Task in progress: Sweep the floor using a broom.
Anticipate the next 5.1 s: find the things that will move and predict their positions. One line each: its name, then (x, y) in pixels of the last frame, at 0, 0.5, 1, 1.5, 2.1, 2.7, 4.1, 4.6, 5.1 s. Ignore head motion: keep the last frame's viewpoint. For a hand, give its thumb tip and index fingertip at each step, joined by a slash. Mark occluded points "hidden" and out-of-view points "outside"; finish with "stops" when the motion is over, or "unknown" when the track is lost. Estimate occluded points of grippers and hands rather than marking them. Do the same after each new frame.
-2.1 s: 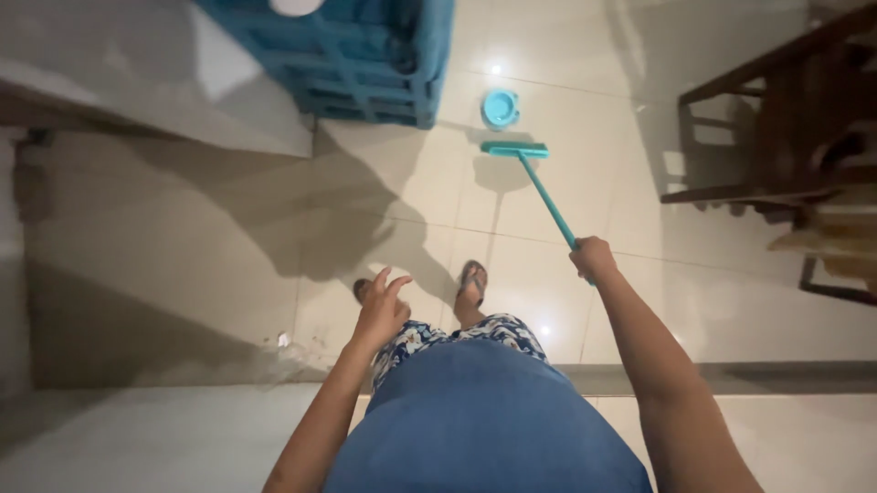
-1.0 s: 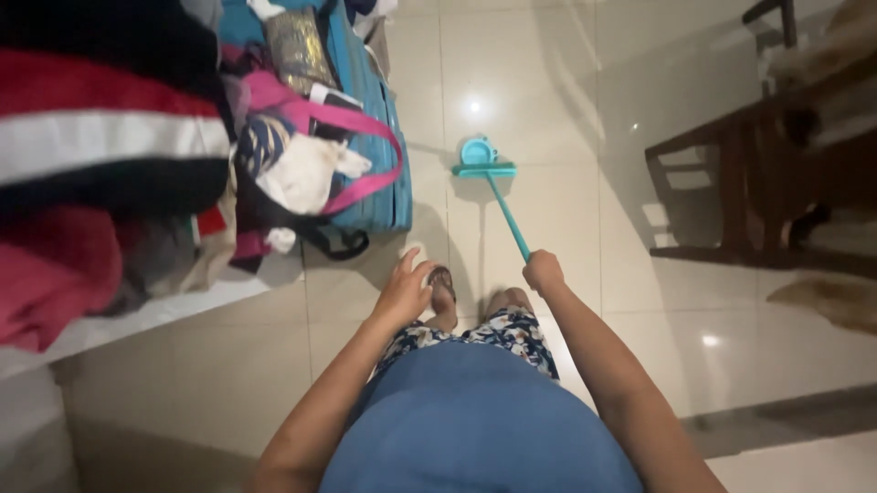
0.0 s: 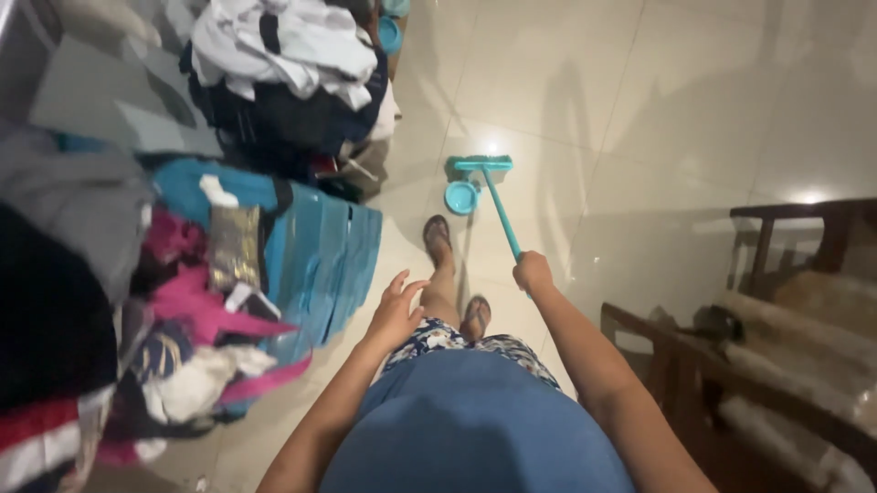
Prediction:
teal broom: (500, 210) (526, 169) (570, 138) (597, 105) outside outside outside outside outside
light blue pet bowl with ears: (462, 197) (462, 197) (462, 197) (462, 197) (473, 10) outside outside outside outside
left hand: (420, 311)/(426, 282) (430, 204)/(438, 175) (482, 179)/(483, 150) (484, 138)/(482, 109) outside outside outside outside outside
right hand: (524, 271)/(521, 270) (544, 219)/(546, 212) (599, 173)/(599, 168) (629, 146)/(627, 146) (569, 17)/(567, 23) outside outside outside outside

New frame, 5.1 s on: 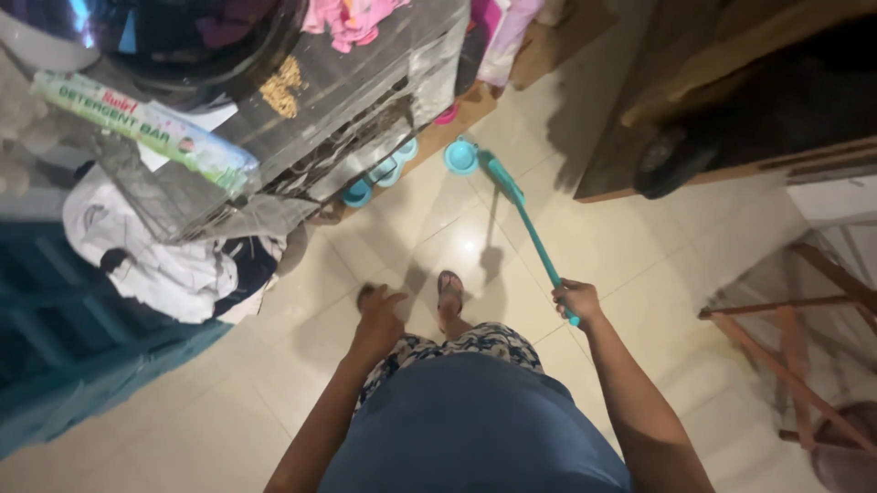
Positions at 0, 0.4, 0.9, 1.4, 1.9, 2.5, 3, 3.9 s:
teal broom: (530, 230) (529, 240) (564, 165) (632, 24) (620, 45) (541, 221) (569, 202) (649, 366)
left hand: (398, 321)/(403, 293) (388, 306)/(392, 278) (390, 237)/(399, 212) (466, 167)/(474, 145) (459, 185)/(461, 157) (391, 258)/(403, 232) (376, 298)/(384, 272) (504, 396)/(516, 370)
right hand: (554, 291)/(554, 281) (539, 290)/(539, 290) (571, 220)/(567, 220) (620, 77)/(619, 74) (607, 83)/(604, 91) (561, 283)/(560, 270) (577, 249)/(580, 243) (671, 427)/(665, 417)

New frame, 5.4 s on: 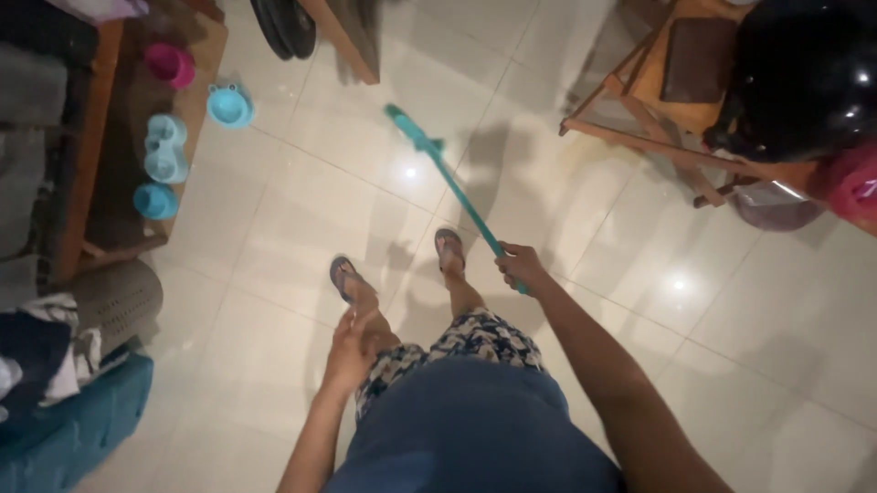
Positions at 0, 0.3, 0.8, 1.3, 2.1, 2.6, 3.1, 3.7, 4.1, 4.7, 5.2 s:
teal broom: (460, 196) (520, 157) (425, 216) (362, 189) (333, 283) (356, 310) (287, 345) (301, 322) (204, 448) (202, 362) (184, 456)
left hand: (372, 346)/(373, 312) (375, 349)/(372, 321) (378, 396)/(365, 371) (351, 425)/(332, 403) outside/(288, 481) outside outside outside outside outside outside
right hand: (498, 260)/(498, 244) (557, 229)/(554, 212) (444, 277)/(445, 276) (420, 220)/(419, 217) (400, 298)/(395, 289) (396, 340)/(392, 339) (341, 341)/(343, 336) (317, 330)/(318, 329) (220, 428)/(218, 423) (218, 349)/(218, 351) (175, 440)/(171, 438)

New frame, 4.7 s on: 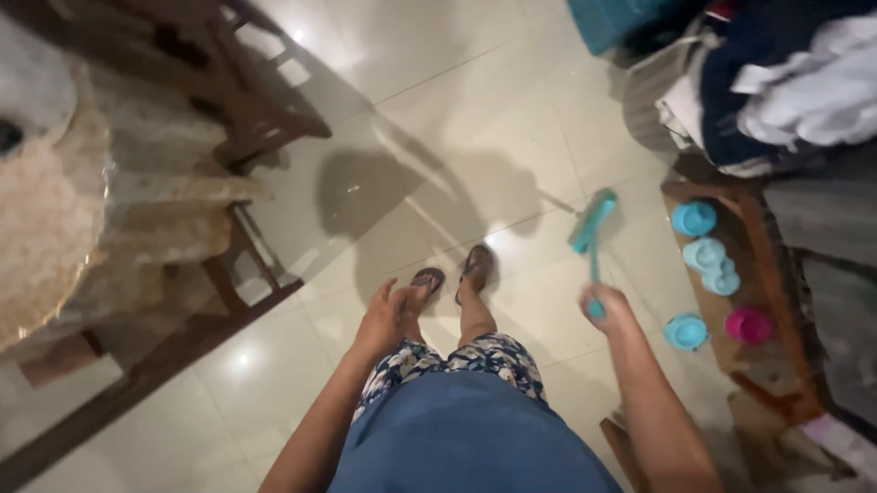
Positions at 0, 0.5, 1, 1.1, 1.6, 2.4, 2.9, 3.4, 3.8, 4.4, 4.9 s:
teal broom: (593, 255) (534, 145) (418, 230) (391, 252) (411, 175) (568, 75) (623, 156) (509, 71) outside outside outside
left hand: (405, 315)/(411, 285) (387, 353)/(385, 323) (336, 326)/(332, 299) (325, 322)/(321, 294) (323, 310)/(315, 285) (393, 167)/(390, 138) (444, 21)/outside outside outside outside outside
right hand: (591, 284)/(591, 286) (556, 161)/(564, 166) (457, 275)/(447, 274) (435, 276)/(423, 283) (465, 167)/(459, 176) (651, 145)/(648, 153) (631, 208)/(637, 213) (459, 103)/(462, 99) outside outside outside

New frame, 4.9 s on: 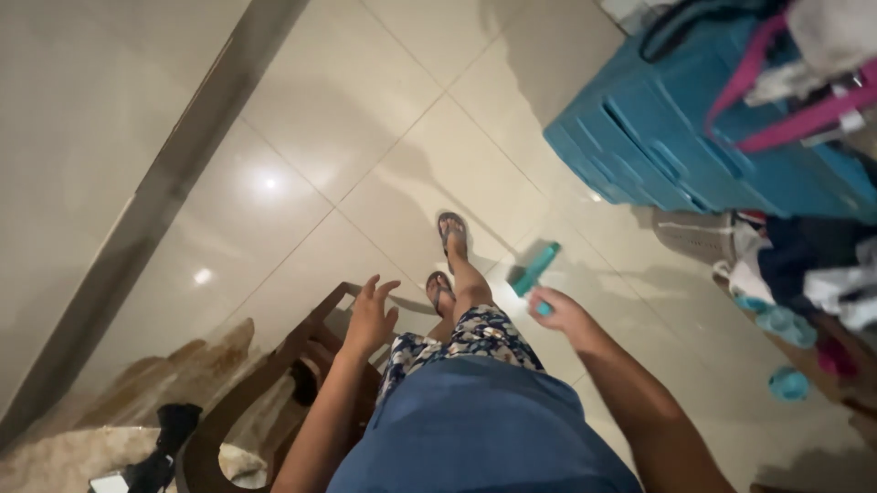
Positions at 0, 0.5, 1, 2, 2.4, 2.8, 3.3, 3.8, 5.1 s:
teal broom: (537, 283) (448, 128) (415, 223) (351, 171) (280, 262) (378, 126) (387, 38) (244, 217) (193, 257)
left hand: (392, 313)/(395, 283) (376, 304)/(370, 276) (377, 301)/(368, 274) (302, 274)/(284, 251) (268, 287)/(249, 267) (291, 278)/(272, 258) (303, 202)/(282, 181) (254, 273)/(228, 264) (174, 310)/(152, 302)
right hand: (534, 310)/(540, 306) (455, 154)/(468, 154) (467, 247)/(470, 246) (409, 185)/(409, 191) (326, 239)/(329, 246) (430, 90)/(431, 100) (443, 49)/(444, 56) (292, 174)/(294, 184) (231, 213)/(233, 224)

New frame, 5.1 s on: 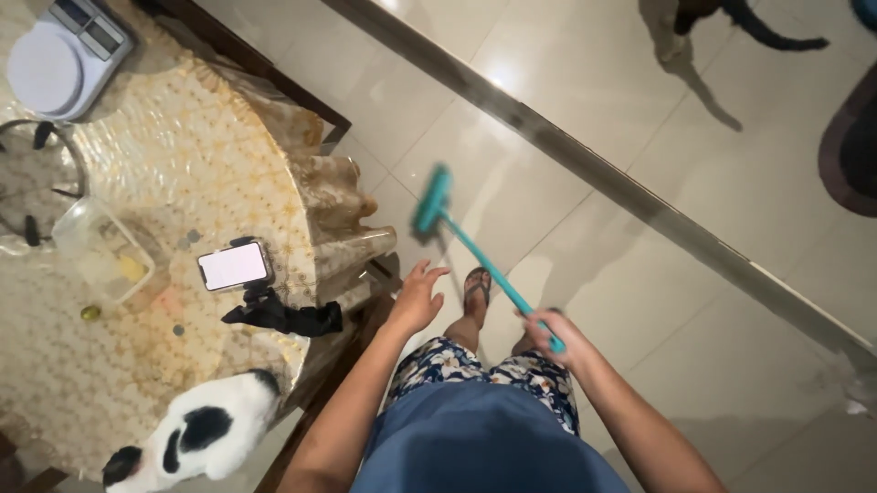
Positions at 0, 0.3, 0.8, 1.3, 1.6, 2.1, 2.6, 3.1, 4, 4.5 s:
teal broom: (482, 259) (446, 218) (664, 323) (764, 381) (695, 303) (486, 154) (357, 31) (300, 36) outside (383, 28)
left hand: (441, 298)/(447, 269) (421, 320)/(428, 290) (502, 339)/(511, 311) (575, 352)/(586, 323) (513, 294)/(520, 265) (410, 205)/(409, 173) (354, 196)/(339, 172) (330, 114)/(319, 102) (350, 104)/(335, 94) (357, 151)/(347, 137)
right hand: (531, 316)/(518, 313) (484, 256)/(486, 261) (703, 391)/(696, 392) (744, 399)/(746, 403) (717, 336)/(712, 338) (563, 215)/(555, 210) (431, 54)/(440, 53) (354, 23)/(355, 27) outside (446, 41)/(447, 42)

